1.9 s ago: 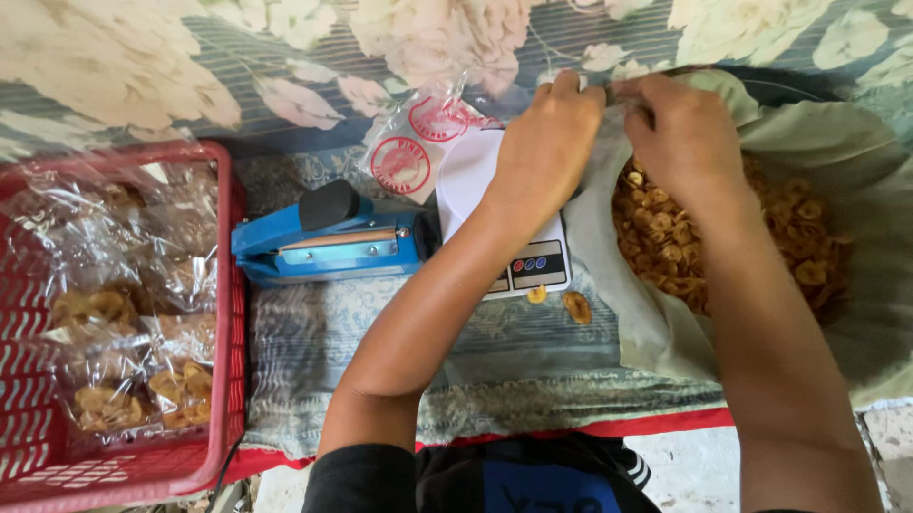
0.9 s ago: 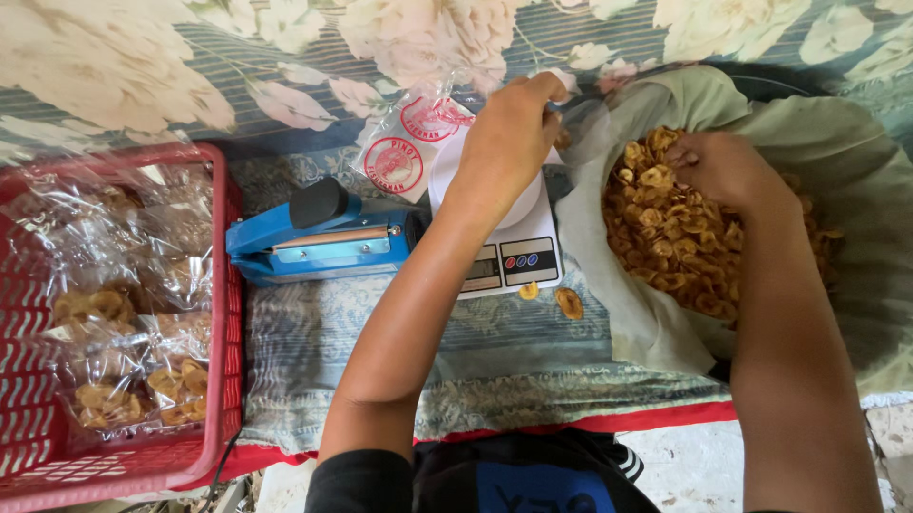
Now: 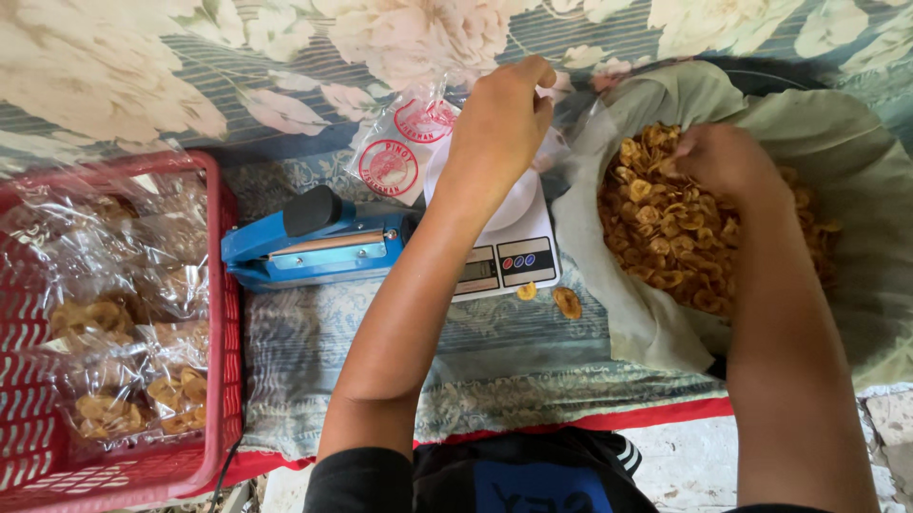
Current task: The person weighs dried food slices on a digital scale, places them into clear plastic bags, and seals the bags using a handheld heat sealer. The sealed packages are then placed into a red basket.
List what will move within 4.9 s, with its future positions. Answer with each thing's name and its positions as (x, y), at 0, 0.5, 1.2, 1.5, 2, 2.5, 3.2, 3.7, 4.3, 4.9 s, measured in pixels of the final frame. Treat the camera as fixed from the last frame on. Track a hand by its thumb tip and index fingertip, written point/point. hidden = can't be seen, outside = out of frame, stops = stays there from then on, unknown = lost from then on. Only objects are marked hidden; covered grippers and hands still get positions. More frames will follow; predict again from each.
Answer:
right hand: (675, 165)/(681, 157) (699, 82)/(709, 64) (715, 131)/(725, 140) (690, 187)/(688, 181) (725, 177)/(729, 157) (686, 172)/(687, 165) (680, 173)/(679, 160) (627, 207)/(636, 179) (643, 214)/(657, 203) (585, 139)/(578, 125)

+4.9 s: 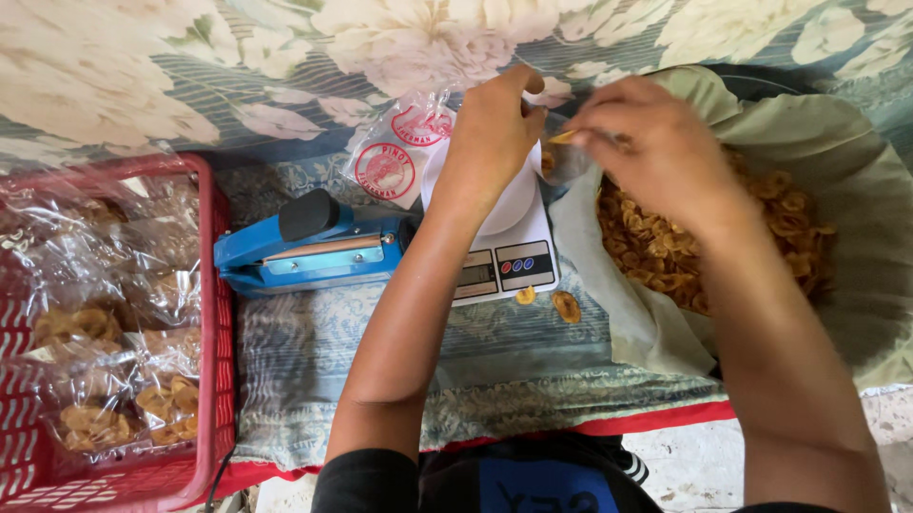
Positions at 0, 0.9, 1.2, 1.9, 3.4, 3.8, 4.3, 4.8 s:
clear plastic bag: (556, 131) (562, 116) (564, 114) (562, 115) (557, 109) (558, 112) (555, 137) (556, 138)
dried banana slice: hidden (611, 186) (618, 77) hidden hidden hidden hidden hidden
left hand: (540, 111)/(536, 84) (538, 84)/(536, 74) (540, 86)/(536, 81) (541, 90)/(539, 82) (537, 95)/(533, 73) (534, 87)/(530, 73) (530, 97)/(531, 84) (532, 101)/(529, 87)
right hand: (582, 140)/(575, 126) (621, 192)/(627, 182) (641, 90)/(659, 81) (673, 218)/(712, 213) (580, 85)/(577, 78) (641, 106)/(645, 93) (686, 202)/(680, 188) (683, 238)/(692, 225)

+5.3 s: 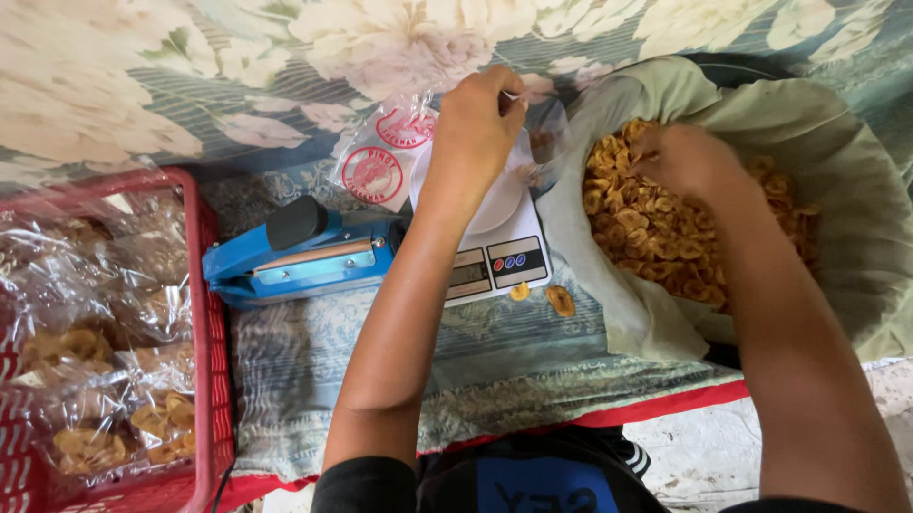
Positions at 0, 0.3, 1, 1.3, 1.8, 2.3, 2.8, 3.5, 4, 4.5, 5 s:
clear plastic bag: (541, 140) (539, 141) (541, 139) (540, 140) (536, 138) (541, 141) (539, 140) (539, 136) (537, 140) (535, 142) (512, 134)
dried banana slice: hidden hidden hidden hidden hidden hidden hidden hidden hidden (610, 154) (580, 119)
left hand: (522, 103)/(516, 92) (521, 108)/(521, 96) (523, 109)/(524, 94) (522, 111)/(522, 97) (522, 106)/(521, 97) (526, 110)/(524, 104) (527, 112)/(522, 105) (522, 111)/(517, 105) (515, 109)/(510, 104) (519, 119)/(513, 114) (482, 110)/(472, 107)
right hand: (640, 174)/(641, 153) (627, 184)/(635, 158) (627, 183)/(631, 159) (638, 159)/(651, 144) (624, 146)/(623, 141) (573, 127)/(568, 116) (602, 199)/(601, 185) (556, 125)/(553, 113) (609, 208)/(603, 192) (618, 158)/(618, 144) (588, 126)/(582, 102)

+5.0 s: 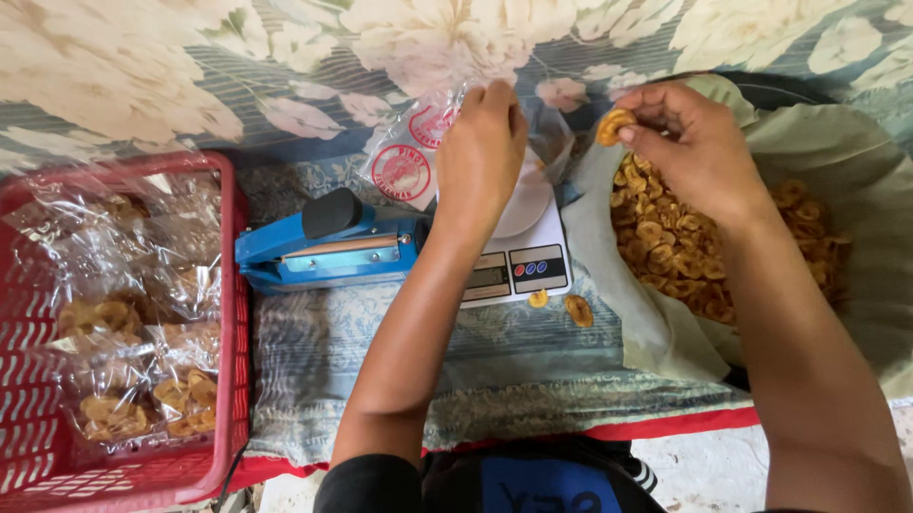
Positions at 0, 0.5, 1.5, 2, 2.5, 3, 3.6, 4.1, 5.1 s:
clear plastic bag: (544, 138) (511, 139) (506, 133) (506, 133) (506, 133) (510, 133) (509, 145) (521, 157) (545, 163)
dried banana slice: (615, 127) (543, 235) (608, 163) (634, 162) (642, 161) (601, 182) hidden hidden hidden
left hand: (517, 113)/(507, 108) (491, 122)/(484, 116) (578, 156)/(578, 134) (635, 164)/(633, 166) (619, 161)/(619, 152) (547, 194)/(526, 148) (513, 154)/(516, 143) (494, 115)/(491, 112) (533, 117)/(527, 119)
right hand: (623, 135)/(618, 110) (545, 240)/(528, 215) (618, 166)/(614, 136) (639, 183)/(639, 145) (658, 162)/(663, 135) (602, 193)/(604, 180) (537, 161)/(528, 151) (559, 132)/(550, 116) (625, 125)/(624, 114)

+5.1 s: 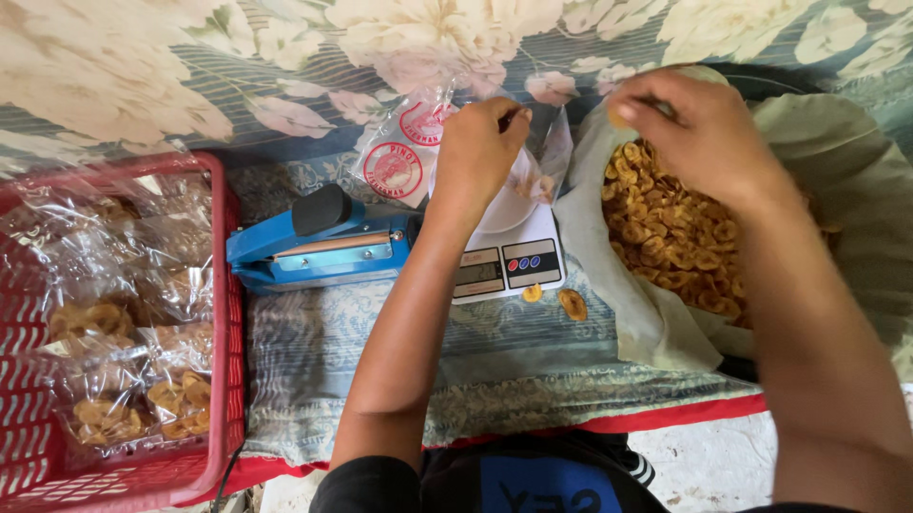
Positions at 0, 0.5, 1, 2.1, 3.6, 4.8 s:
clear plastic bag: (539, 160) (527, 147) (532, 136) (523, 150) (537, 146) (536, 150)
left hand: (526, 114)/(520, 115) (508, 103)/(510, 110) (512, 103)/(513, 100) (511, 117)/(519, 113) (517, 122)/(520, 122) (515, 127)/(520, 124)
right hand: (618, 120)/(617, 109) (627, 148)/(624, 139) (643, 229)/(642, 209) (543, 129)/(543, 126) (668, 248)/(680, 238) (662, 240)/(657, 230)

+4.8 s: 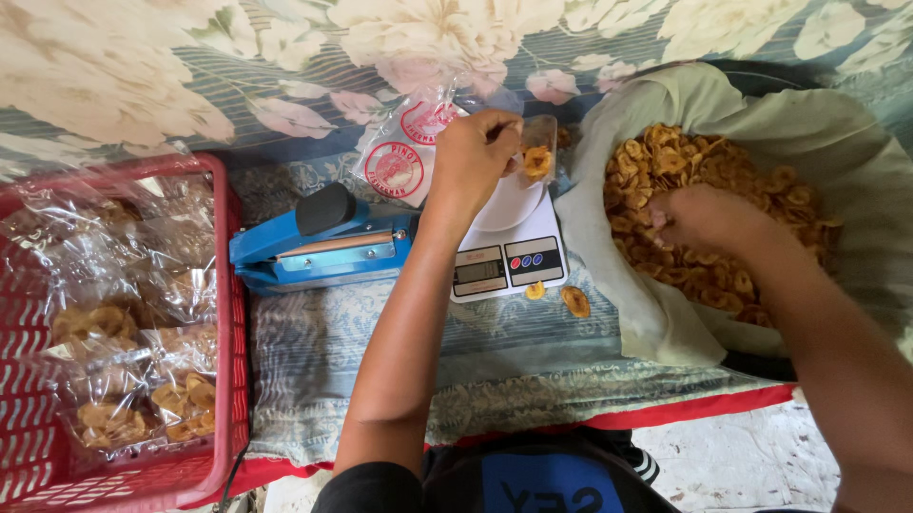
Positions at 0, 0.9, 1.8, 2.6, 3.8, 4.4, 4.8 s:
right hand: (660, 240)/(655, 230) (573, 135)/(573, 124) (690, 173)/(691, 166) (684, 154)/(686, 146) (583, 112)/(578, 118) (672, 111)/(671, 93) (717, 182)/(723, 175)

